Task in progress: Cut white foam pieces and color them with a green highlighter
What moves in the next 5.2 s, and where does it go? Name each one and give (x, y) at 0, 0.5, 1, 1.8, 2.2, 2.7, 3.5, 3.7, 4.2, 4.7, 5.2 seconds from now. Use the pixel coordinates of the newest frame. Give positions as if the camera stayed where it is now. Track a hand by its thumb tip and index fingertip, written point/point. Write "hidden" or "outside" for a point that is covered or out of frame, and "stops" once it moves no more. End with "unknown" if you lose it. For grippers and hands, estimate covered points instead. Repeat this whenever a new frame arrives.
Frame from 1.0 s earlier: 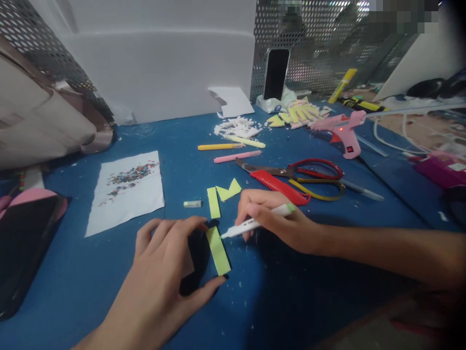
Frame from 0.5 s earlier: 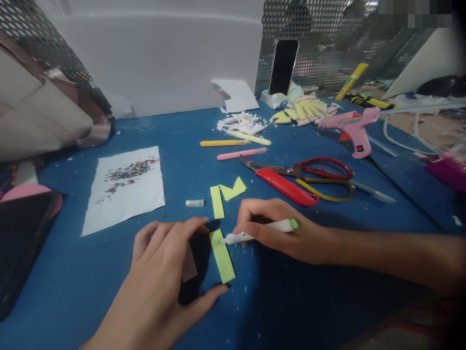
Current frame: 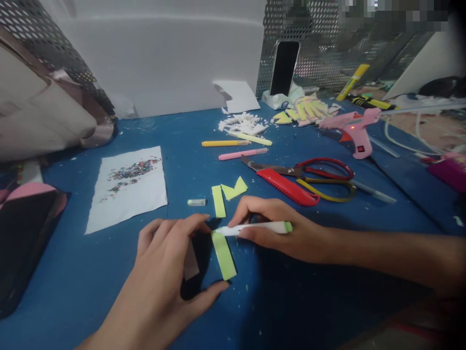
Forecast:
white highlighter with green end: (254, 229) (260, 229) (261, 227) (265, 227) (260, 223) (258, 228) (255, 230) (255, 228) (268, 246) (272, 248) (277, 242)
right hand: (238, 236)/(236, 233) (241, 225)/(243, 239) (243, 218)/(246, 236) (248, 212)/(250, 238) (245, 217)/(246, 230) (242, 225)/(245, 236) (239, 234)/(240, 238) (239, 230)/(236, 233) (246, 241)/(252, 259) (254, 245)/(257, 263) (262, 226)/(259, 259)

